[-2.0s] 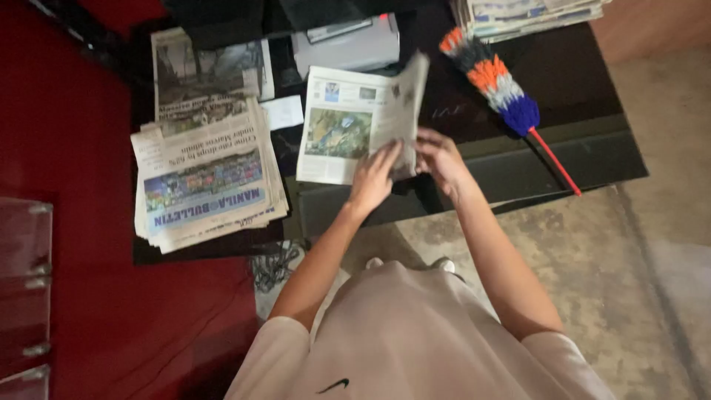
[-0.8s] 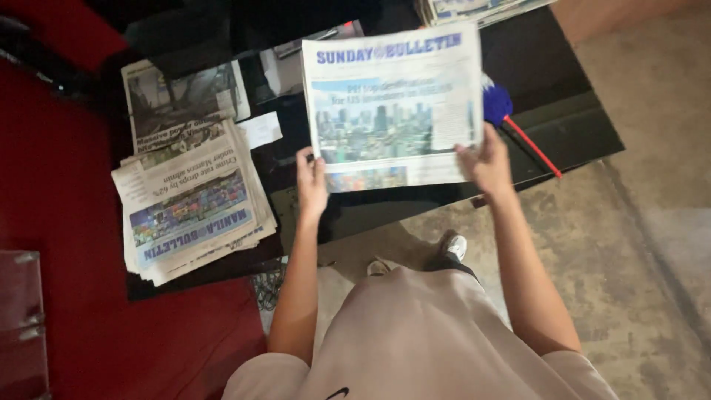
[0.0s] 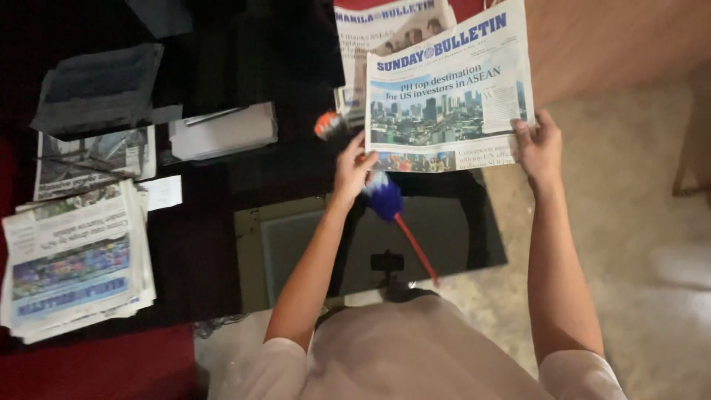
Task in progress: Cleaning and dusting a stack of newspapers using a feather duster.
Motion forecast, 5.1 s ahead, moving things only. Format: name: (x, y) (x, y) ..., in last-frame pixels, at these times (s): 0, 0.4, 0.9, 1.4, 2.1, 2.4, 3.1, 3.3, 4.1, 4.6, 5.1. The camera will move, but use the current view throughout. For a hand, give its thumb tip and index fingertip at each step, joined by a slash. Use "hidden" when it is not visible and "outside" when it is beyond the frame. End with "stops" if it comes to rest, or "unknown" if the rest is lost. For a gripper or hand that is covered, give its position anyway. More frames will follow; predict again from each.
Sunday Bulletin newspaper with city skyline photo: (448, 96) (437, 30) (425, 30) (432, 52) stops
Manila Bulletin newspaper with crime rate headline: (73, 260) (73, 260) (73, 260) (73, 260) (73, 260) (73, 260) (80, 250) (77, 243) (212, 187) (301, 177) (311, 173)
multicolored feather duster with red handle: (375, 187) (375, 187) (375, 187) (375, 187) (375, 187) (375, 187) (375, 187) (375, 187) (375, 187) (375, 187) (429, 121)
left hand: (376, 153)/(366, 130) (383, 106)/(368, 86) (389, 99)/(365, 82) (306, 135)/(300, 121) (143, 287)/(122, 280) (138, 288)/(117, 282) (127, 288)/(109, 281) (131, 286)/(111, 277) (208, 244)/(189, 237) (274, 213)/(255, 191) (293, 213)/(269, 193)
right hand: (519, 120)/(521, 116) (502, 35)/(503, 31) (480, 39)/(489, 17) (401, 73)/(395, 52) (199, 205)/(184, 195) (155, 209)/(142, 194) (141, 184)/(132, 165) (148, 183)/(133, 170) (265, 234)/(270, 227) (406, 208)/(409, 193) (458, 182)/(459, 178)

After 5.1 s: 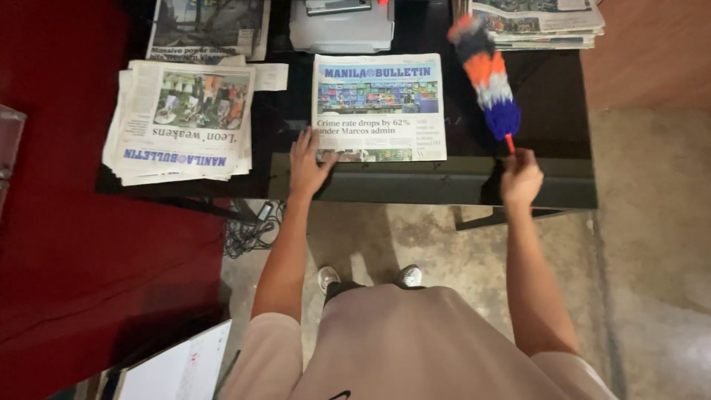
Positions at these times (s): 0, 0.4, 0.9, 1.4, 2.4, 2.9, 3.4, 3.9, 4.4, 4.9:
Manila Bulletin newspaper with crime rate headline: (379, 108) (379, 108) (379, 108) (379, 108) (379, 108) (363, 112) (358, 96) (362, 129) (352, 150) (335, 103)
multicolored feather duster with red handle: (494, 91) (351, 152) (363, 132) (472, 124) (503, 114) (505, 110) (507, 112) (504, 109) (501, 110) (468, 108)
left hand: (338, 156)/(317, 130) (320, 157)/(318, 139) (327, 161)/(321, 140) (324, 162)/(314, 142) (322, 156)/(301, 138) (303, 140)/(296, 139) (294, 120)/(296, 118) (257, 80)/(269, 71) (323, 152)/(309, 113) (311, 115)/(294, 78)
right hand: (513, 158)/(515, 154) (405, 191)/(397, 183) (397, 201)/(395, 179) (457, 189)/(467, 179) (491, 174)/(498, 172) (489, 174)/(496, 171) (477, 179)/(494, 162) (481, 180)/(491, 166) (489, 179)/(497, 164) (488, 174)/(481, 164)

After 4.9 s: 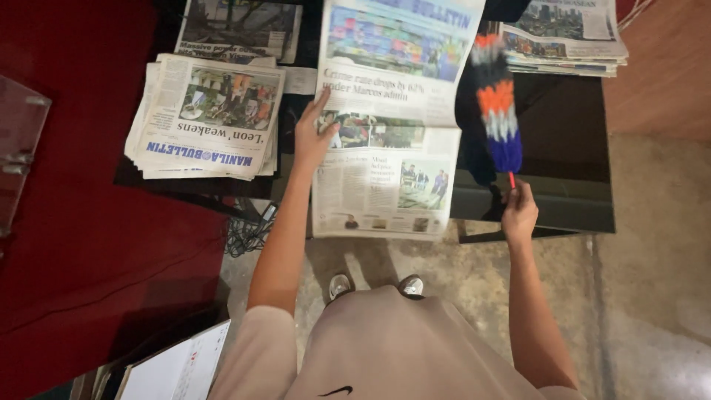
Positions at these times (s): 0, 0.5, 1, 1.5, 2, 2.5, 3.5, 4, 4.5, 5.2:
Manila Bulletin newspaper with crime rate headline: (389, 120) (378, 135) (378, 135) (378, 135) (378, 135) (378, 135) (388, 151) (343, 154) (349, 145) (443, 159)
multicolored feather duster with red handle: (501, 124) (431, 111) (414, 181) (443, 141) (529, 126) (534, 124) (532, 122) (489, 97) (508, 92) (582, 96)
left hand: (342, 125)/(330, 88) (337, 144)/(324, 125) (328, 146)/(319, 126) (327, 145)/(311, 124) (339, 159)/(345, 135) (412, 247)/(423, 232) (410, 203)/(399, 204) (236, 181)/(217, 187) (230, 204)/(216, 207) (285, 194)/(287, 196)
right hand: (516, 192)/(509, 181) (468, 169)/(466, 163) (480, 199)/(473, 195) (494, 185)/(492, 177) (541, 193)/(545, 188) (535, 193)/(543, 186) (535, 186)/(540, 182) (471, 154)/(482, 155) (475, 157)/(491, 152) (535, 162)/(558, 161)

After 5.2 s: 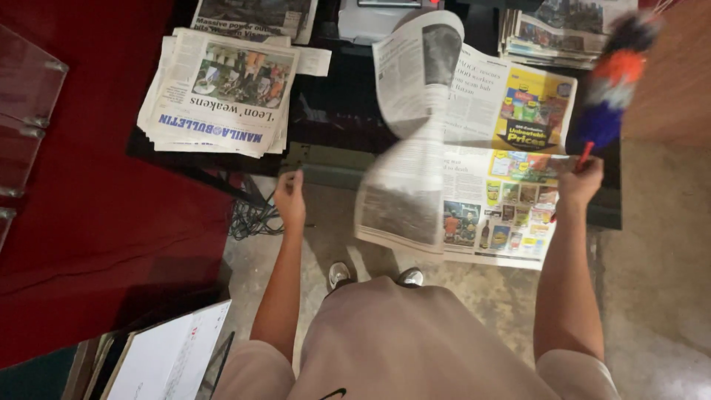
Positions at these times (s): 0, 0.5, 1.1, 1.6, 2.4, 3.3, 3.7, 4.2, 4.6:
Manila Bulletin newspaper with crime rate headline: (461, 150) (473, 156) (474, 149) (473, 145) (444, 131) (424, 148) stops
multicolored feather duster with red handle: (609, 96) (579, 115) (607, 78) (639, 78) (683, 63) (522, 102) (470, 96) (395, 145) (431, 98)
left hand: (299, 175)/(300, 177) (407, 187)/(402, 199) (413, 176)/(394, 158) (392, 154)/(390, 155) (293, 141)/(299, 116) (306, 144)/(296, 123) (308, 153)/(296, 134) (303, 153)/(302, 141) (329, 171)/(340, 156)
right hand: (554, 161)/(578, 161) (545, 161)/(553, 167) (550, 152)/(553, 144) (568, 151)/(573, 148) (602, 136)/(608, 145) (525, 163)/(550, 154) (480, 162)/(477, 156) (443, 175)/(443, 165) (460, 154)/(458, 147)

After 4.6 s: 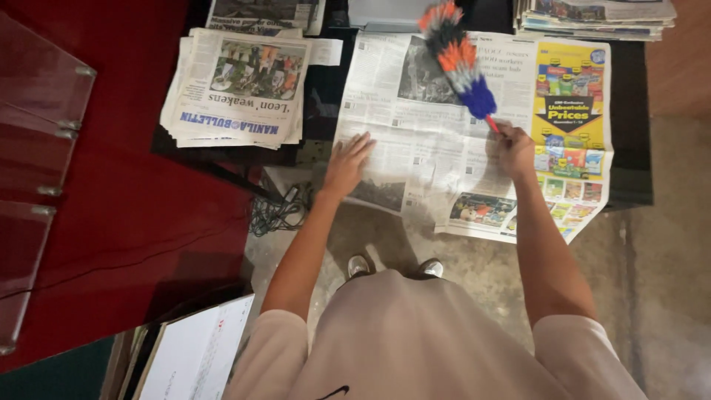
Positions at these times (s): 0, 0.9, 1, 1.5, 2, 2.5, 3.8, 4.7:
Manila Bulletin newspaper with crime rate headline: (471, 133) (471, 133) (471, 133) (471, 133) (443, 153) (429, 169) (439, 158) (435, 163)
multicolored feather duster with red handle: (468, 78) (482, 122) (479, 141) (576, 91) (481, 105) (464, 121) (569, 102) (567, 111)
left hand: (364, 158)/(376, 142) (351, 149)/(363, 134) (345, 152)/(361, 135) (326, 206)/(318, 206) (398, 235)/(388, 233) (383, 263)/(382, 252) (444, 193)/(442, 166) (441, 108)/(437, 84)
right hand: (499, 136)/(496, 129) (541, 170)/(535, 157) (549, 180)/(541, 164) (561, 168)/(585, 158) (474, 181)/(504, 163) (466, 177)/(488, 155) (557, 176)/(578, 166) (557, 186)/(576, 181)

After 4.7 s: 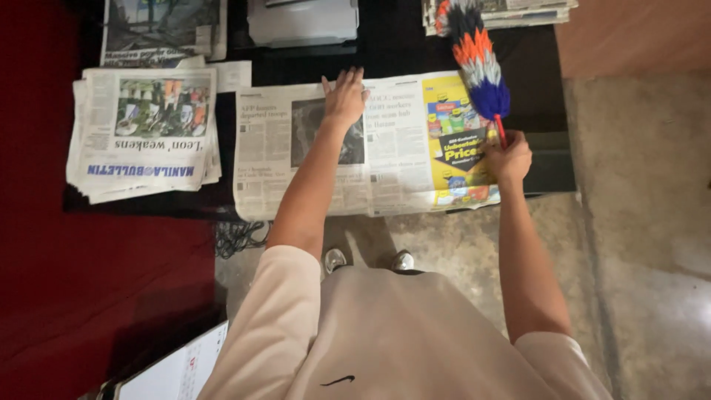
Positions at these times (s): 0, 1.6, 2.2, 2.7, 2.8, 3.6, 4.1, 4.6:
Manila Bulletin newspaper with crime rate headline: (367, 144) (346, 129) stops
multicolored feather duster with red handle: (482, 73) (551, 30) (539, 7) (409, 104) (450, 84) (496, 125) (480, 79) (502, 58)
right hand: (488, 146)/(504, 138) (481, 125)/(500, 121) (499, 101)/(516, 99) (457, 154)/(458, 150) (486, 146)/(487, 143) (534, 183)/(534, 181) (520, 144)/(521, 143) (519, 126)/(520, 123)

